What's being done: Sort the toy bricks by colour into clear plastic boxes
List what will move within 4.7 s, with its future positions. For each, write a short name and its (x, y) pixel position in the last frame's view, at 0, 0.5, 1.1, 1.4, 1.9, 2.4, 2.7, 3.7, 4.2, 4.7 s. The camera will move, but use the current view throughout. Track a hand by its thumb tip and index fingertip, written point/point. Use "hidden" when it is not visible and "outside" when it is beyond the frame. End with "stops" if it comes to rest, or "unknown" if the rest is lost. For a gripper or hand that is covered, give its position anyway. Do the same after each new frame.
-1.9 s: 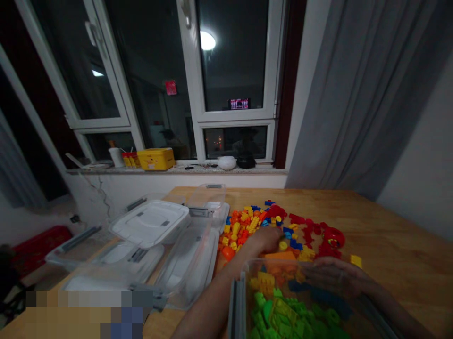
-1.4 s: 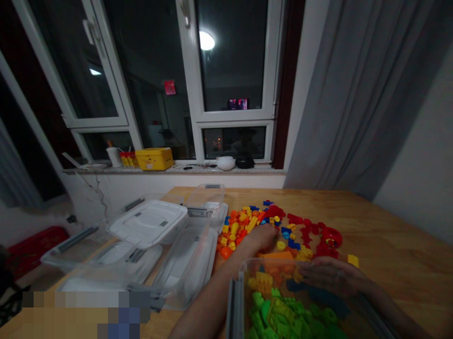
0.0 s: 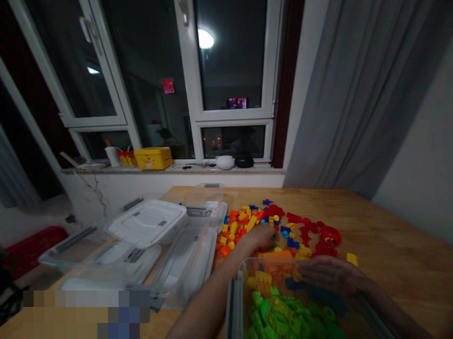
clear plastic box of green bricks: (302, 304) (302, 305) (302, 310) (303, 313) (309, 323) (325, 331) (325, 331) (326, 330) (324, 320) (322, 325)
small green brick: (276, 242) (273, 216) (292, 298) hidden hidden hidden hidden hidden hidden hidden
long orange brick: (277, 256) (277, 256) (277, 256) (277, 256) (277, 256) (285, 262) (277, 235) (269, 243) stops
left hand: (279, 248)/(276, 243) (279, 225)/(279, 222) (291, 303)/(296, 301) (314, 299)/(325, 293) (276, 230)/(279, 226) (273, 284)/(291, 254) (271, 251)/(271, 235) (270, 216)/(265, 208) (273, 209)/(271, 202) (279, 217)/(277, 212)
right hand: (330, 275)/(311, 266) (329, 274)/(312, 265) (331, 280)/(312, 265) (332, 284)/(310, 265) (330, 286)/(315, 281) (343, 306)/(322, 292) (341, 304)/(323, 294) (344, 306)/(323, 290) (342, 307)/(325, 295) (343, 310)/(323, 294)

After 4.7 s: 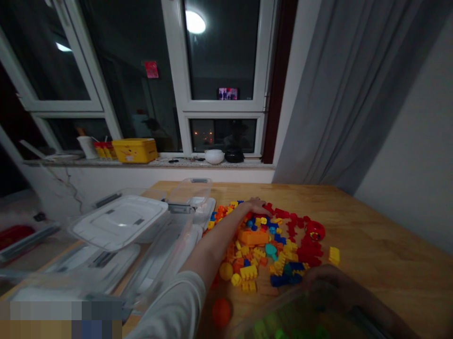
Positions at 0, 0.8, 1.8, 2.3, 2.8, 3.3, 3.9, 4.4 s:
clear plastic box of green bricks: (304, 320) (304, 325) (312, 337) (312, 333) (312, 332) (310, 327) (310, 327) (291, 315)
small green brick: hidden hidden hidden hidden hidden (252, 220) (280, 230) (291, 260)
left hand: (267, 213)/(265, 208) (295, 225)/(289, 214) (260, 219)/(263, 208) (259, 214)/(258, 209) (254, 228)/(253, 222) (255, 225)/(253, 219) (284, 238)/(280, 228) (298, 278)/(291, 264)
right hand: (324, 304)/(306, 290) (327, 303)/(305, 289) (327, 301)/(306, 288) (328, 299)/(304, 287) (323, 297)/(303, 288) (325, 297)/(307, 287) (325, 298)/(306, 286) (321, 273)/(297, 261)

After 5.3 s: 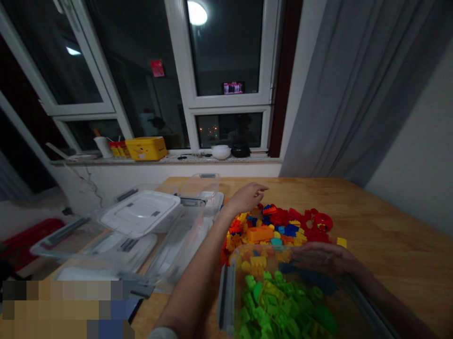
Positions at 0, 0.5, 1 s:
left hand: (261, 196)/(266, 191) (255, 213)/(252, 206) (257, 212)/(253, 205)

